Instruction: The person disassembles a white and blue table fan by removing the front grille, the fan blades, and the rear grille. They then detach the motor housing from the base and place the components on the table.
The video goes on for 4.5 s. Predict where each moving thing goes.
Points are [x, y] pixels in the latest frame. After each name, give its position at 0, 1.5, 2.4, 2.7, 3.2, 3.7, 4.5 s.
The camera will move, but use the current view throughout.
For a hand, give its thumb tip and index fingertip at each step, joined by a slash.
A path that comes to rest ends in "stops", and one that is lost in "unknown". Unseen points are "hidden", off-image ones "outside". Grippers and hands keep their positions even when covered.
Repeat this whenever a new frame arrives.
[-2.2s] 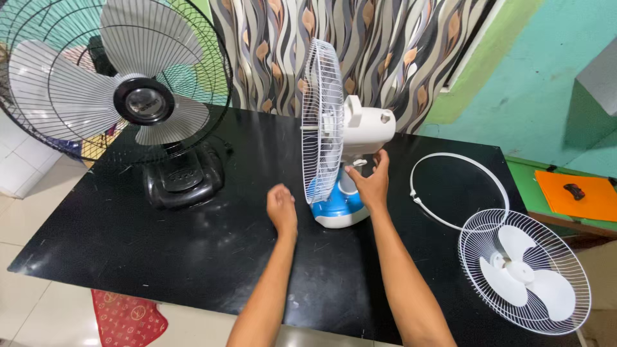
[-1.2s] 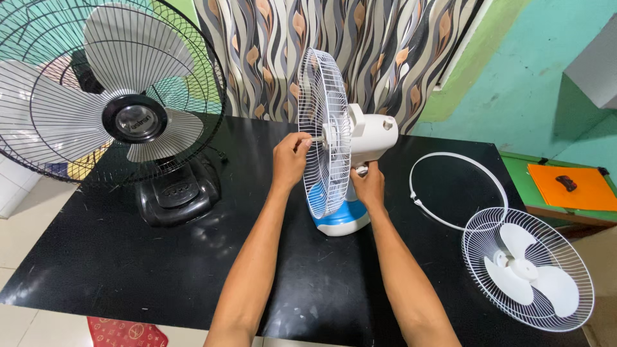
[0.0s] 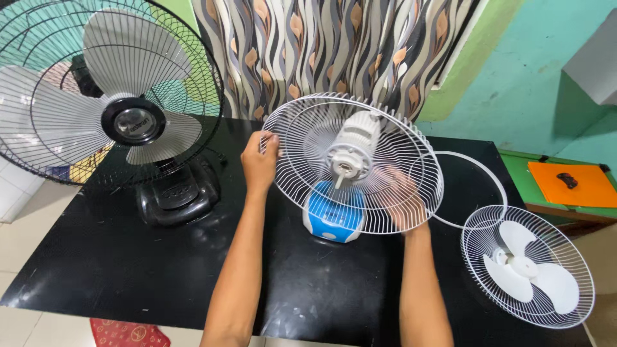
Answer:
white and blue table fan body: [343, 183] [336, 173] [331, 192] [343, 195] [338, 197] stops
white wire rear grille: [351, 162] [367, 150] [393, 163] [398, 162] [393, 154] [396, 154] [403, 157]
white plastic grille lock nut: [346, 166] [365, 152] hidden hidden hidden hidden hidden
left hand: [275, 136]/[274, 136] [337, 127]/[317, 111] [335, 156]/[306, 135] [358, 145]/[345, 119] [359, 143]/[357, 125] [364, 144]/[360, 125] [322, 139]/[324, 137]
right hand: [421, 183]/[393, 165] [377, 185]/[374, 184] [394, 209]/[389, 199] [411, 222]/[406, 198] [379, 211]/[389, 206] [379, 212]/[389, 205] [410, 216]/[423, 203]

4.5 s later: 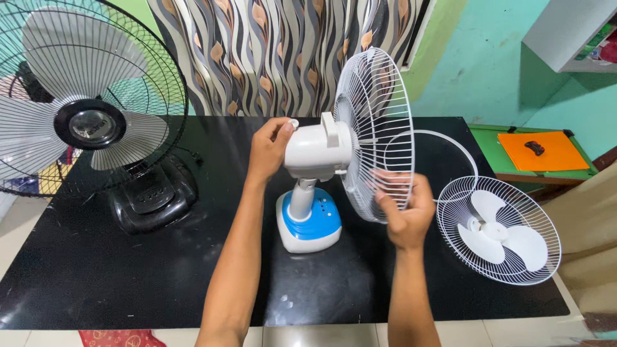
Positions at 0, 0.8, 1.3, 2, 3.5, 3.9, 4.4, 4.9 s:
white and blue table fan body: [308, 181] [334, 192] [335, 191] [327, 184] [298, 185] [311, 185] [317, 172] [316, 173]
white wire rear grille: [371, 137] [366, 107] [367, 106] [373, 119] [324, 168] [332, 162] [323, 155] [313, 159]
white plastic grille lock nut: hidden hidden hidden hidden [320, 172] [329, 166] [318, 157] [313, 163]
left hand: [292, 126]/[295, 124] [327, 155]/[323, 152] [328, 153]/[325, 151] [337, 174]/[301, 142] [273, 207]/[264, 153] [257, 147]/[272, 113] [252, 117]/[236, 97] [334, 169]/[298, 145]
right hand: [381, 193]/[392, 179] [429, 135]/[445, 102] [428, 132]/[449, 105] [428, 166]/[428, 166] [332, 189]/[323, 198] [332, 182]/[318, 179] [310, 171]/[297, 166] [397, 198]/[387, 197]

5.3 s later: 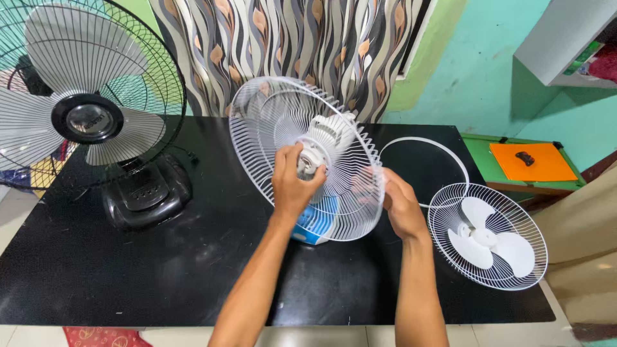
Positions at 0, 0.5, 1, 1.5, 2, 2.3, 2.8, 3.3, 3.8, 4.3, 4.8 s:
white wire rear grille: [308, 158] [312, 155] [307, 156] [308, 152] [311, 154] [312, 148] [308, 145] stops
white plastic grille lock nut: [308, 161] [309, 156] [305, 157] [308, 153] [311, 154] [310, 146] [308, 145] [306, 146] stops
left hand: [321, 168]/[301, 144] [318, 168]/[305, 144] [311, 156]/[301, 146] [303, 147]/[297, 150] [310, 147]/[305, 153] [318, 158]/[306, 132] [311, 156]/[303, 127] [309, 162]/[306, 133] [301, 150]/[293, 132] [309, 165]/[300, 126] [310, 170]/[303, 131]
right hand: [385, 177]/[365, 169] [324, 134]/[328, 117] [323, 129]/[328, 115] [323, 130]/[327, 113] [329, 130]/[334, 115] [329, 127]/[336, 112] [331, 128]/[336, 115] [329, 128]/[334, 115] stops

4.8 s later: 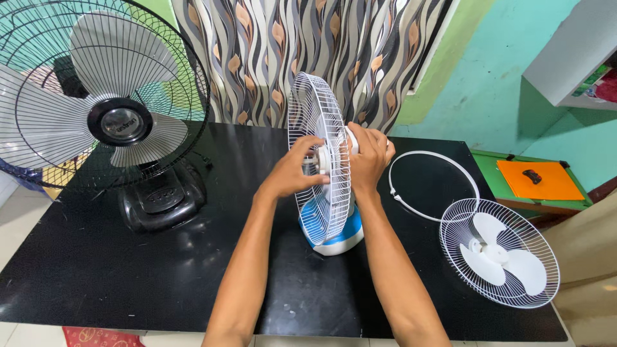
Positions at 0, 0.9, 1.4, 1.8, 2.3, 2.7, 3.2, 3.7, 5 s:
white and blue table fan body: [337, 189] [339, 184] [342, 181] stops
white plastic grille lock nut: [323, 159] [333, 162] [333, 164] [333, 158] [328, 158] [319, 173] [308, 183] [325, 231] [479, 257]
left hand: [328, 182]/[323, 143] [345, 170]/[328, 145] [345, 174]/[329, 146] [344, 160]/[323, 148] [333, 158]/[321, 151] [308, 157]/[317, 168] [293, 179]/[307, 167] [325, 223]/[326, 217] [392, 270]/[384, 259]
right hand: [345, 138]/[351, 125] [352, 136]/[352, 122] [417, 173]/[413, 156] [341, 206]/[346, 183] [346, 188]/[350, 169] [338, 181]/[330, 174] [318, 192]/[318, 177] [318, 246]/[329, 218] [467, 258]/[495, 253]

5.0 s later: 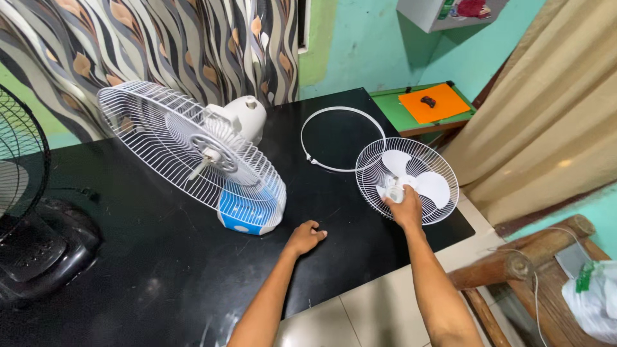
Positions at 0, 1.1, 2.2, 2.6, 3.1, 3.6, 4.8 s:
white wire rear grille: [201, 151] [201, 151] [216, 161] [206, 156] [202, 156] [204, 155] [162, 202]
white plastic grille lock nut: [394, 194] [373, 173] [373, 182] stops
left hand: [325, 234]/[316, 226] [329, 224]/[316, 213] [231, 165]/[208, 150] [219, 159]/[206, 146] [215, 157]/[205, 149] [192, 181]/[192, 180] [149, 218]/[150, 214]
right hand: [383, 199]/[404, 186] [367, 181]/[381, 165] [260, 120]/[261, 100] [218, 128]/[215, 107] [214, 130]/[214, 109] [226, 202]/[239, 153] [207, 259]/[215, 201]

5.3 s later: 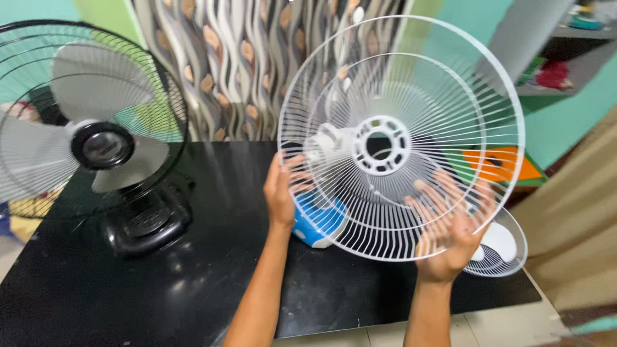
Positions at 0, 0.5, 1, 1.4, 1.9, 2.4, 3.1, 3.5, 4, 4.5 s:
white and blue table fan body: [323, 178] [323, 178] [323, 178] [323, 178] [323, 178] [323, 178] [323, 178] [333, 176] [335, 168] [348, 160]
white wire rear grille: [390, 143] [452, 156] [428, 157] [403, 157] [404, 162] stops
left hand: [284, 168]/[284, 152] [386, 180]/[372, 161] [396, 175]/[390, 170] [385, 178]/[371, 174] [385, 183]/[372, 179] [387, 186]/[382, 186] [330, 193]/[323, 193] [298, 169]/[286, 161] [299, 140]/[299, 139] [331, 125]/[332, 117]
right hand: [459, 217]/[483, 181] [514, 216]/[516, 205] [464, 190]/[474, 190] [437, 192]/[439, 189] [439, 191]/[434, 188] [428, 189]/[425, 184] [356, 182]/[361, 162] [325, 185]/[335, 166] [327, 167]/[336, 158] [342, 157]/[354, 151]

